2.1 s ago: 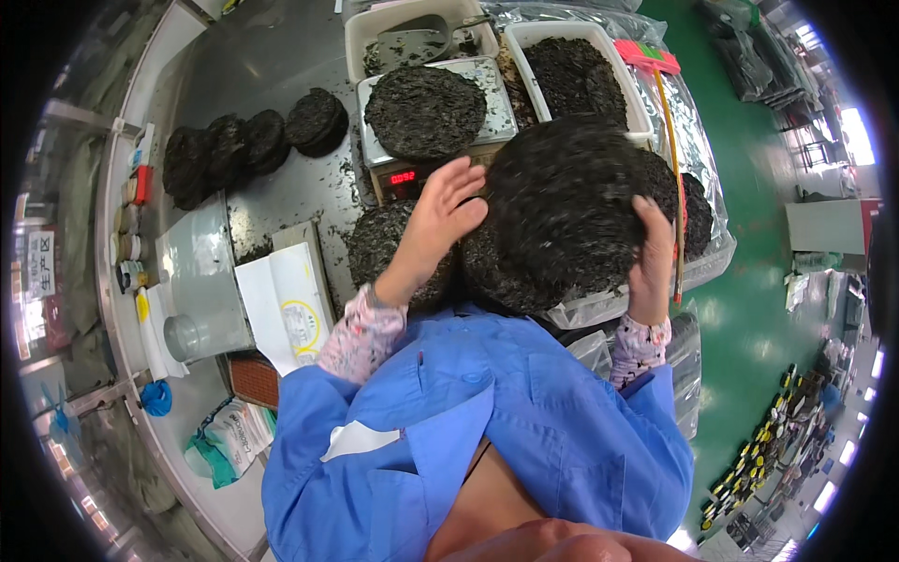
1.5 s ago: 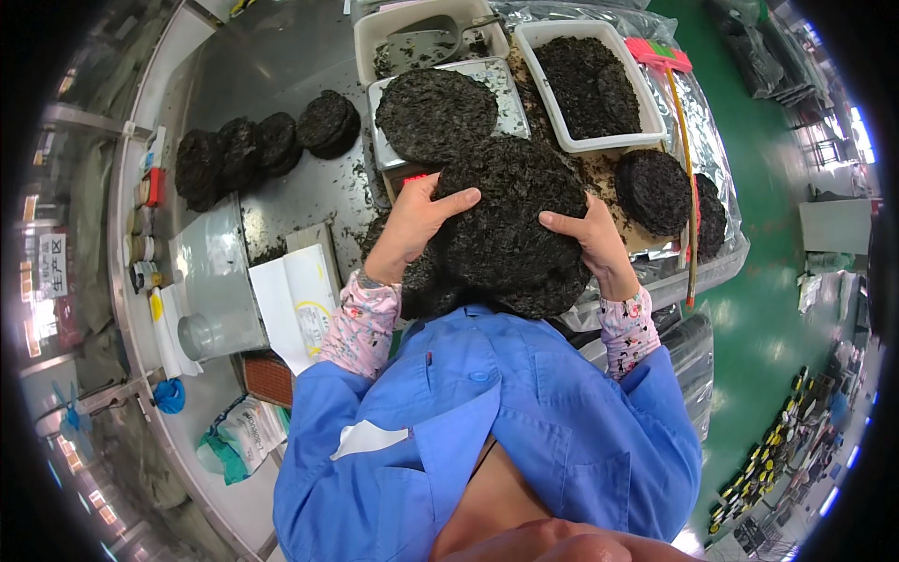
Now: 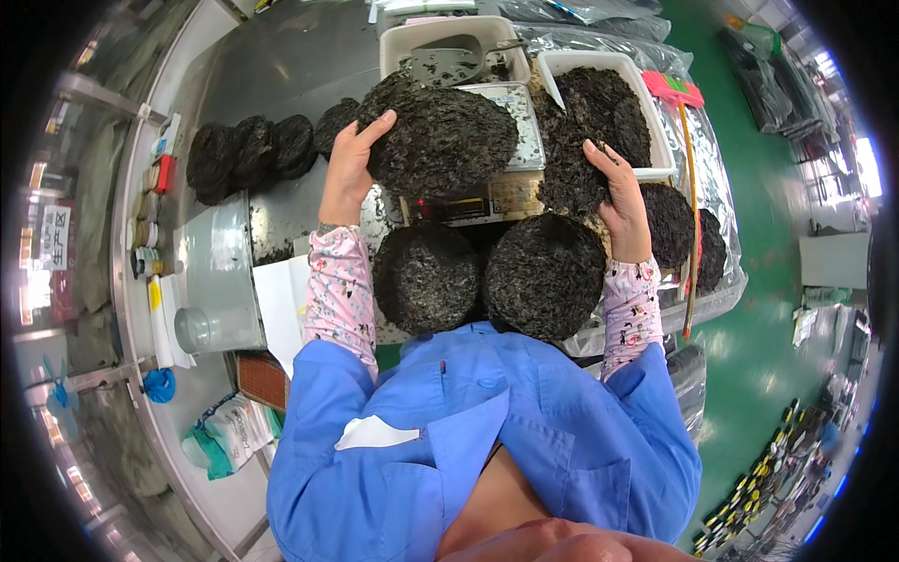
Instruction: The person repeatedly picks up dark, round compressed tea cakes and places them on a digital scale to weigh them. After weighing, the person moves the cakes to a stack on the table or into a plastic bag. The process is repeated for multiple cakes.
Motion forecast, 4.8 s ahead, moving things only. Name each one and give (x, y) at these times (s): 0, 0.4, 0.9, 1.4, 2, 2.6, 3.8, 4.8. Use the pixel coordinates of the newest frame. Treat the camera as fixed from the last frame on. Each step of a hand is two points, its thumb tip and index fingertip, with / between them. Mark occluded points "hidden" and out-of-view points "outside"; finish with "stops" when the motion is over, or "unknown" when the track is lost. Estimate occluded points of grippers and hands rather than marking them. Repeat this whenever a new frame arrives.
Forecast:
thin dark tea cake: (576, 162) (576, 171) (618, 169) (625, 152) (566, 129) hidden (493, 103) (487, 128)
left hand: (388, 113)/(385, 111) (405, 113)/(387, 113) (329, 223)/(325, 214) (355, 226)/(350, 216) (464, 187)/(465, 148) (344, 149)/(332, 137) (450, 154)/(444, 134) (456, 147)/(460, 122)
right hand: (590, 144)/(585, 137) (599, 147)/(593, 141) (637, 154)/(630, 148) (637, 130)/(629, 128) (580, 110)/(570, 109) (495, 92)/(496, 95) (516, 96)/(518, 94) (512, 113)/(521, 104)

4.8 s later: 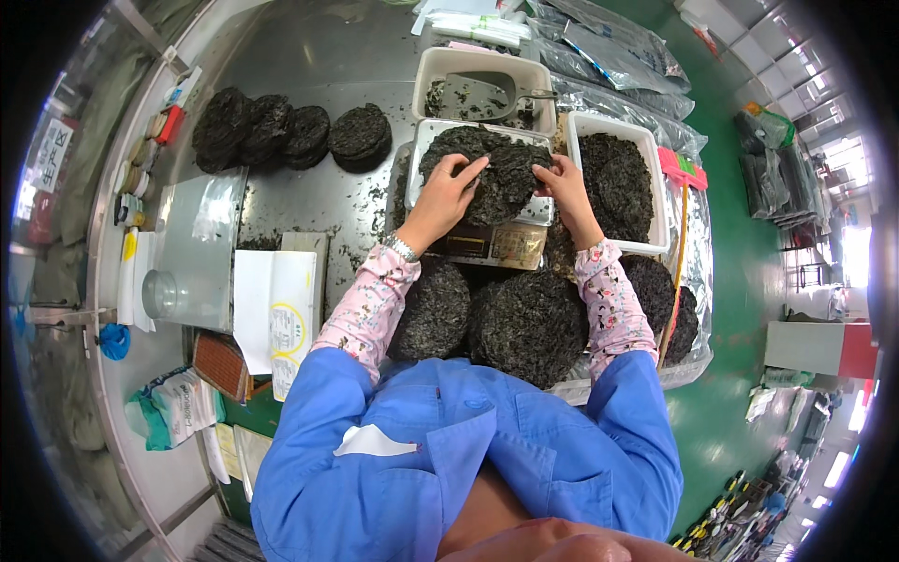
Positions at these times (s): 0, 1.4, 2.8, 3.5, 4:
stack of dark round tea cakes: (480, 171) (459, 159) (324, 118) stops
pile of dark round tea cakes: (531, 326) (531, 326) (531, 319) (539, 298) (564, 278)
left hand: (476, 188)/(487, 165) (411, 150)/(388, 142) (485, 366)/(529, 324) (506, 351)/(528, 291) (453, 187)/(454, 173)
right hand: (534, 166)/(543, 159) (523, 124)/(491, 137) (591, 351)/(568, 341) (585, 337)/(573, 315) (613, 334)/(599, 310)

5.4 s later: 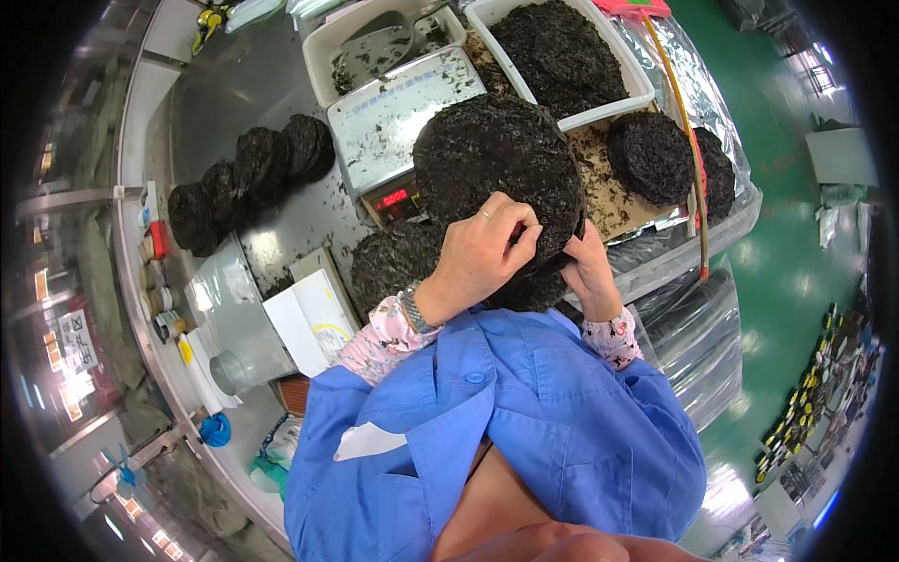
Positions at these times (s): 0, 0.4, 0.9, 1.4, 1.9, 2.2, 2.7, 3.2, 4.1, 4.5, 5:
pile of dark round tea cakes: (499, 176) (518, 168) (530, 181) (543, 184) (527, 187) (546, 192) (566, 197) (557, 187) (547, 181) (550, 178) (542, 190)
dark round tea cake: hidden hidden hidden hidden hidden hidden hidden hidden (546, 178) (401, 141) (398, 151)
left hand: (533, 230)/(526, 222) (521, 196)/(525, 205) (509, 217)/(506, 233) (477, 116)/(478, 102) (557, 224)/(547, 226) (447, 122)/(464, 130) (366, 60)/(361, 52) (325, 64)/(326, 59) (510, 244)/(516, 202) (392, 176)/(374, 159) (526, 285)/(530, 233)
right hand: (563, 233)/(551, 202) (580, 215)/(562, 191) (577, 221)/(564, 205) (591, 224)/(580, 208) (578, 229)/(566, 212) (599, 240)/(581, 222) (612, 241)/(593, 225) (607, 237)/(590, 220) (601, 225)/(585, 202) (611, 222)/(590, 199) (609, 245)/(586, 211)

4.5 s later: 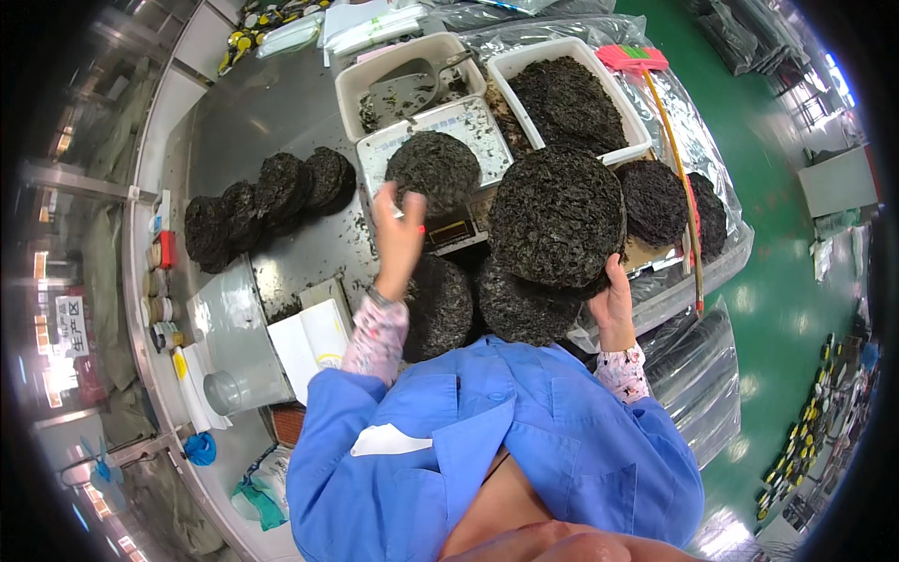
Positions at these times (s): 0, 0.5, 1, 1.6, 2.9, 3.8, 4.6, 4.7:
pile of dark round tea cakes: (558, 218) (550, 229) (559, 226) (555, 224) (542, 228) (550, 238) (567, 239) (566, 240)
dark round tea cake: hidden (549, 225) (409, 158) hidden hidden hidden hidden hidden
dark round tea cake stack: hidden hidden hidden hidden hidden (549, 236) (402, 153) (426, 142)
left hand: (419, 207)/(401, 191) (539, 306)/(545, 257) (402, 208)/(387, 182) (418, 218)/(423, 200) (540, 296)/(531, 223) (562, 314)/(558, 250) (404, 203)/(389, 178) (427, 202)/(404, 173)
right hand: (613, 254)/(594, 235) (612, 273)/(590, 246) (624, 266)/(597, 244) (615, 258)/(592, 238) (606, 256)/(579, 234) (600, 276)/(578, 243) (620, 256)/(605, 240) (619, 257)/(605, 241)

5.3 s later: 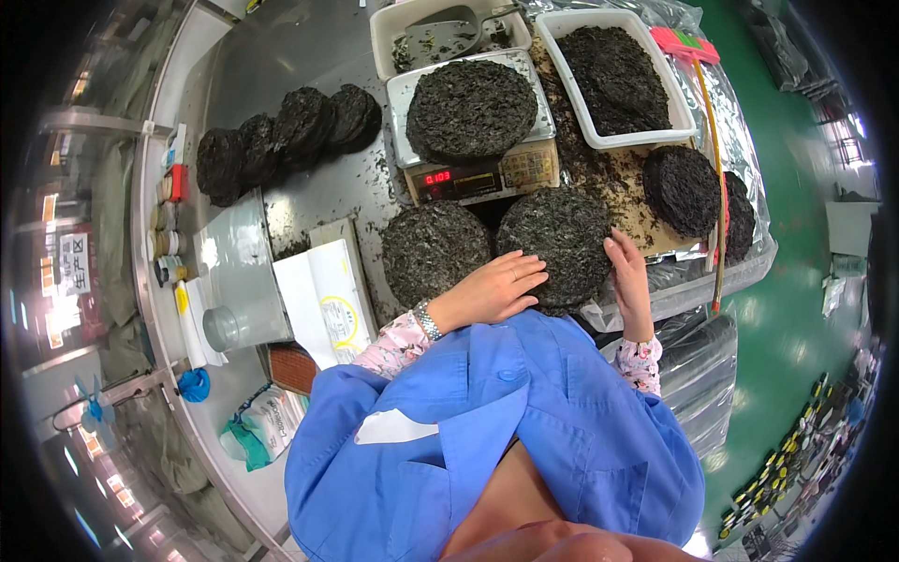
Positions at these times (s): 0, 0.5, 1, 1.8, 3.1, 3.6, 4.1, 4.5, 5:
dark round tea cake stack: (471, 111) (471, 111) (452, 111) stops
left hand: (532, 301)/(547, 274) (458, 242)/(460, 226) (394, 120)/(401, 120) (358, 204)/(358, 200) (352, 255)/(353, 251) (352, 245)/(355, 240) (359, 249)/(362, 243) (347, 268)/(350, 260) (336, 301)/(341, 297)
right hand: (610, 241)/(606, 232) (579, 191)/(580, 173) (512, 92)/(521, 88) (634, 98)/(650, 89) (639, 112)/(644, 99) (627, 127)/(619, 101) (552, 81)/(547, 69) (566, 51)/(562, 43) (628, 60)/(630, 53)

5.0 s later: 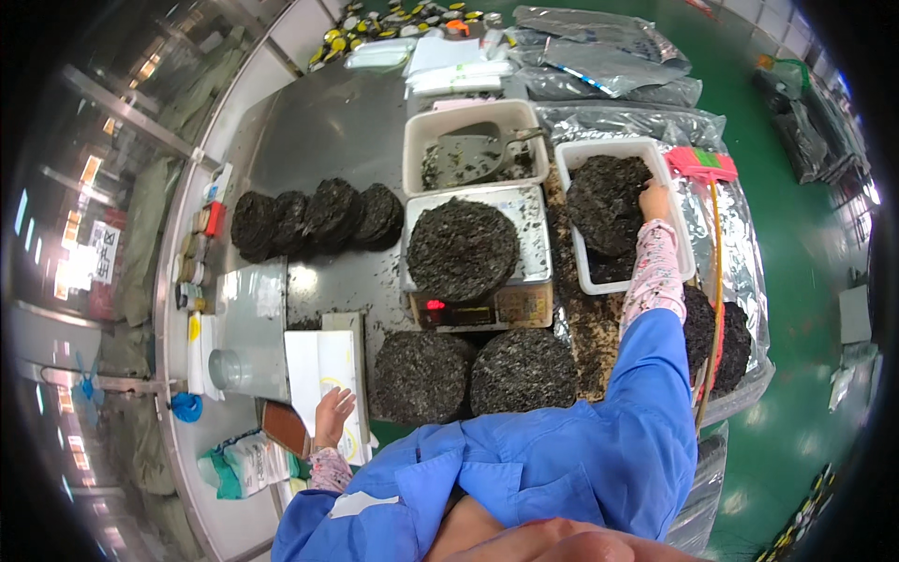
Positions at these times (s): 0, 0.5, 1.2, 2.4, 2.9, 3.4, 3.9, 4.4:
dark round tea cake stack: (462, 249) (462, 249) (460, 249) (282, 200) (286, 201) stops
left hand: (334, 391)/(339, 387) (347, 385)/(351, 379) (413, 257)/(411, 252) (277, 214)/(273, 222) (279, 213)/(279, 229) (272, 219)/(284, 236) (397, 362)/(405, 351) (397, 375)/(399, 354)
right hand: (641, 188)/(644, 179) (557, 205)/(550, 198) (514, 210)/(516, 215) (610, 302)/(607, 286) (630, 451)/(635, 444) (608, 446)/(612, 440) (537, 438)/(547, 441) (465, 428)/(474, 417)

